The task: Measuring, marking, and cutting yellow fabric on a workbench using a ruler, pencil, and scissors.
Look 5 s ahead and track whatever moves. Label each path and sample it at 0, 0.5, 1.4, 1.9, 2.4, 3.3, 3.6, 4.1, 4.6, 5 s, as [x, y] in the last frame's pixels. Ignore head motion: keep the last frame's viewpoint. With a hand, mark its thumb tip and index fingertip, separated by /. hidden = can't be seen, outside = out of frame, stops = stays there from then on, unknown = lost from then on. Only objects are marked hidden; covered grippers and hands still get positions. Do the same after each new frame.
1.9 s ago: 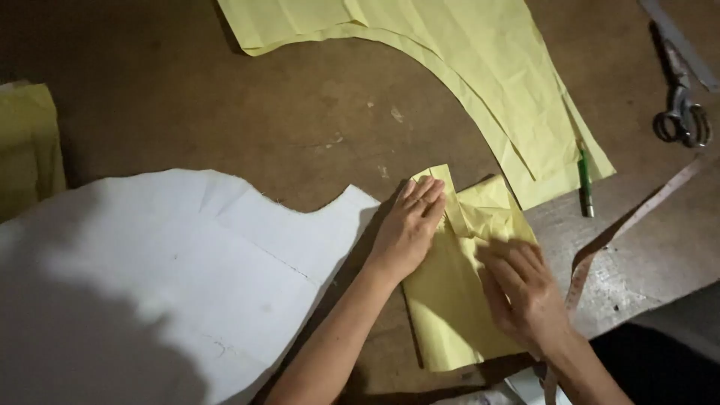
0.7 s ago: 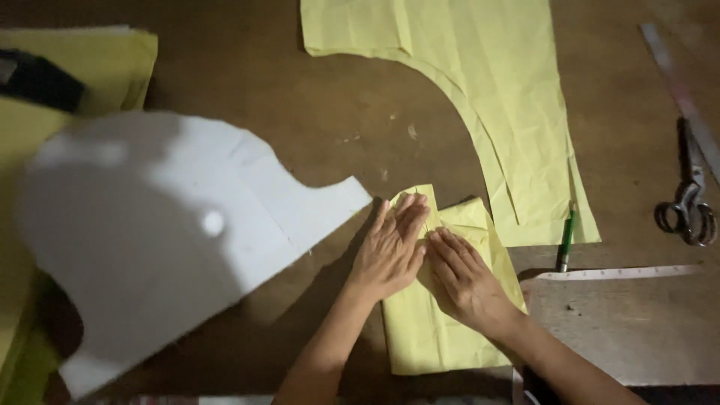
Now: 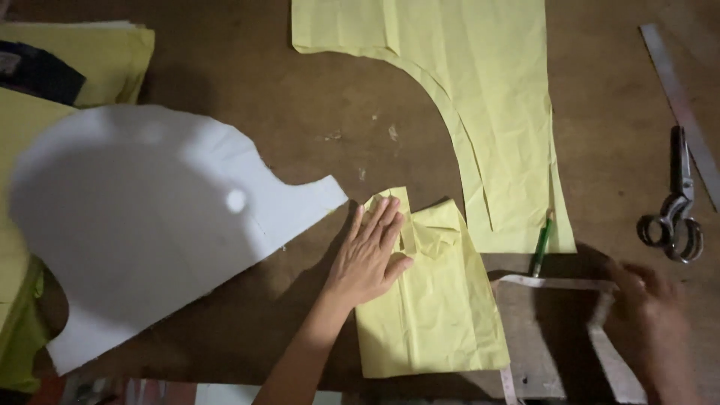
pale pink measuring tape: [596, 288] [573, 288] [411, 301] [406, 301] [379, 267] [395, 272] stops
green pencil: [543, 244] [543, 244] [543, 244] [543, 244] [543, 244] [465, 246] [447, 249] [443, 259] stops
left hand: [413, 259]/[403, 211] [412, 260]/[402, 215] [378, 251]/[390, 223] [374, 254]/[390, 217] [390, 241]/[393, 204] [381, 255]/[394, 249] [382, 256]/[389, 252] stops
right hand: [620, 296]/[607, 260] [574, 279]/[570, 274] [395, 230]/[386, 222] [383, 229]/[380, 212] [513, 222]/[510, 211] [450, 242]/[450, 228] [422, 246]/[428, 233] [424, 247]/[428, 241] [418, 245]/[421, 240] [418, 243]/[420, 238]

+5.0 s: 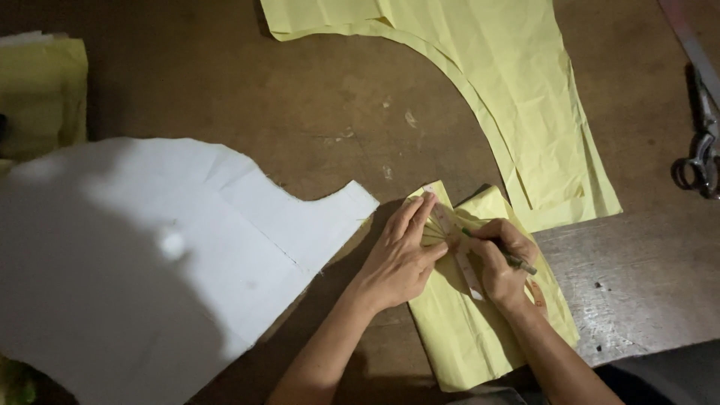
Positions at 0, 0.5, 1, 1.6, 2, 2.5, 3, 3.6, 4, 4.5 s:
pale pink measuring tape: [470, 278] [468, 277] [468, 279] [469, 274] [440, 218] [433, 232] [433, 228] [433, 230] [426, 230] [414, 237]
green pencil: [501, 251] [496, 251] [496, 252] [498, 251] [471, 253] [470, 252] [494, 242] [482, 247] [457, 259] [444, 263]
left hand: [433, 257]/[441, 252] [433, 257]/[442, 251] [429, 261]/[439, 254] [429, 261]/[436, 257] [436, 265]/[445, 256] [439, 274]/[444, 258] [438, 279]/[454, 244] [440, 277]/[450, 251] [447, 278]/[438, 264] [445, 291]/[419, 256]
right hand: [473, 238]/[472, 231] [474, 237]/[474, 231] [470, 239]/[467, 235] [478, 239]/[475, 224] [472, 258]/[447, 226] [463, 245]/[446, 229] [475, 239]/[476, 229] [463, 238]/[460, 237] [462, 268]/[438, 238] [456, 265]/[430, 241]

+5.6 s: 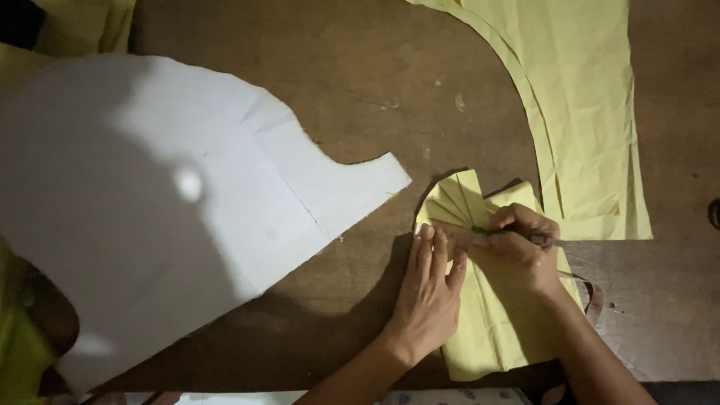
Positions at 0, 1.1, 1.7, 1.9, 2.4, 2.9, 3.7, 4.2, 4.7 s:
pale pink measuring tape: [467, 239] [477, 247] [591, 306] [591, 306] [591, 306] [591, 306] [591, 306] [594, 311] [591, 241]
green pencil: [515, 236] [527, 239] [536, 249] [519, 257] [519, 255] [512, 258] [514, 259] [506, 264] [654, 260]
left hand: [455, 291]/[463, 248] [460, 289]/[458, 246] [448, 221]/[463, 215] [448, 220]/[470, 211] [449, 218]/[471, 208] [449, 218]/[465, 212] [449, 218]/[466, 211] [445, 214]/[479, 198] [466, 277]/[495, 227]
right hand: [476, 240]/[493, 242] [512, 238]/[504, 231] [509, 245]/[511, 228] [500, 252]/[502, 244] [503, 242]/[502, 240] [495, 247]/[498, 240] [492, 256]/[492, 245] [481, 287]/[482, 249] [636, 226]/[629, 233]

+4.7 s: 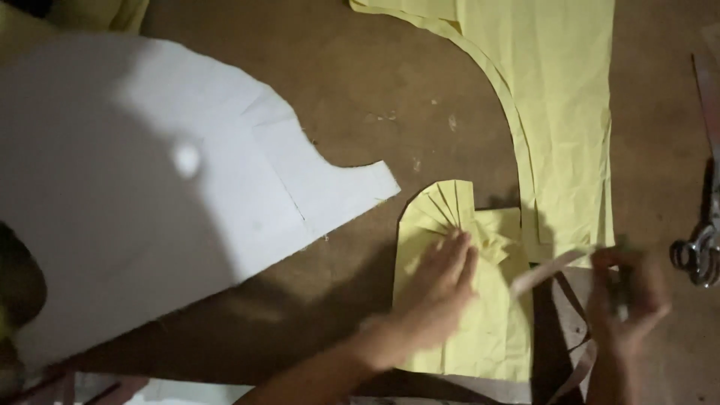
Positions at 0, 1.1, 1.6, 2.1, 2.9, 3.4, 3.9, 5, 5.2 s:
small folded pleated yellow fabric: [470, 281] [483, 265] [468, 269] [491, 260] [518, 297] [526, 292] [499, 286] [466, 291] [473, 304]
pale pink measuring tape: [562, 264] [607, 230] stops
green pencil: [616, 287] [549, 247] [512, 221] [560, 217] [635, 243] [641, 232] [619, 246] [538, 239] [554, 242]
left hand: [445, 286]/[476, 241] [494, 286]/[484, 242] [427, 217]/[411, 185] [452, 243]/[449, 233] [475, 275]/[473, 268] [475, 269]/[477, 264] [455, 254]/[460, 255] [424, 254]/[444, 237] [426, 270]/[452, 254]
right hand: [603, 254]/[596, 260] [516, 247]/[514, 220] [488, 227]/[490, 205] [515, 218]/[529, 199] [600, 235]/[577, 234] [600, 230]/[587, 219] [579, 227]/[569, 239] [503, 241]/[507, 232] [518, 245]/[513, 228]

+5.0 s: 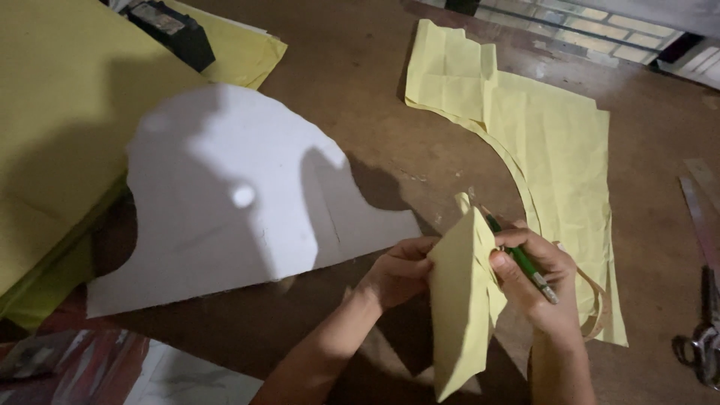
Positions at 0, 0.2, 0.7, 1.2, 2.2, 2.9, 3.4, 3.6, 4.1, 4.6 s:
small folded pleated yellow fabric: [461, 295] [466, 301] [471, 301] [466, 298] [471, 308] [475, 294] [463, 299] [467, 294] stops
pale pink measuring tape: [597, 304] [597, 304] [597, 304] [597, 304] [597, 304] [597, 304] [597, 304] [559, 345] [554, 378] [511, 302]
green pencil: [520, 256] [531, 258] [537, 259] [532, 255] [532, 258] [515, 241] [497, 253] [570, 272] [593, 290] [468, 295]
left hand: [432, 264]/[449, 252] [431, 268]/[453, 261] [440, 278]/[458, 256] [446, 275]/[462, 259] [438, 288]/[459, 266] [420, 217]/[459, 225] [427, 267]/[438, 236] [445, 311]/[442, 252] [461, 358]/[451, 292] [443, 327]/[445, 305]
right hand: [494, 256]/[497, 249] [504, 257]/[502, 245] [501, 253]/[502, 251] [501, 248]/[508, 243] [503, 258]/[507, 258] [497, 238]/[492, 228] [494, 245]/[484, 233] [567, 261]/[553, 244] [590, 278]/[585, 277] [452, 312]/[447, 287]

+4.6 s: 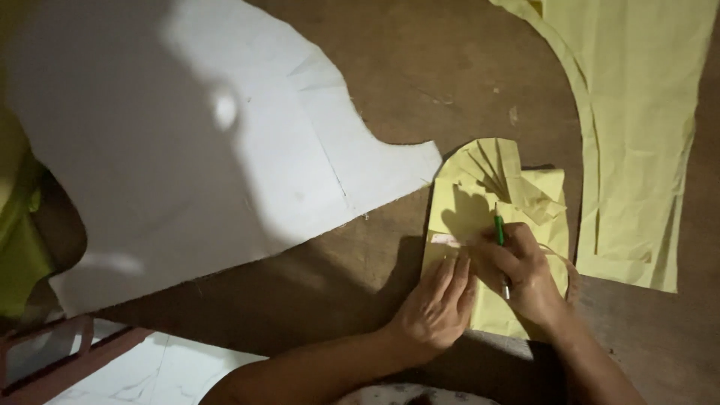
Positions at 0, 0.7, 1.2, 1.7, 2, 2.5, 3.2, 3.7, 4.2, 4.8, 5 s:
small folded pleated yellow fabric: [489, 236] [489, 236] [489, 236] [489, 236] [489, 236] [489, 236] [489, 236] [503, 232] [508, 235] [513, 239] [513, 239]
pale pink measuring tape: [551, 253] [476, 248] [474, 245] [475, 245] [475, 245] [497, 245] outside [573, 329] [573, 329] [582, 361] [597, 379]
green pencil: [501, 247] [538, 257] [531, 254] [537, 260] [533, 261] [543, 258] [646, 356] [613, 293] [607, 295] [612, 334] [627, 363]
left hand: [473, 296]/[475, 268] [476, 302]/[470, 251] [475, 302]/[470, 251] [476, 301]/[470, 250] [475, 301]/[470, 250] [475, 299]/[480, 261] [477, 304]/[500, 286] [462, 283]/[494, 278] [488, 302]/[494, 282] [485, 305]/[499, 280] [451, 277]/[501, 267]
right hand: [479, 266]/[475, 239] [518, 258]/[512, 247] [514, 253]/[507, 249] [525, 261]/[517, 260] [516, 262]/[509, 259] [513, 268]/[517, 249] [618, 349]/[610, 342] [601, 312]/[585, 296] [592, 314]/[580, 302] [580, 345]/[584, 338] [601, 372]/[598, 353]

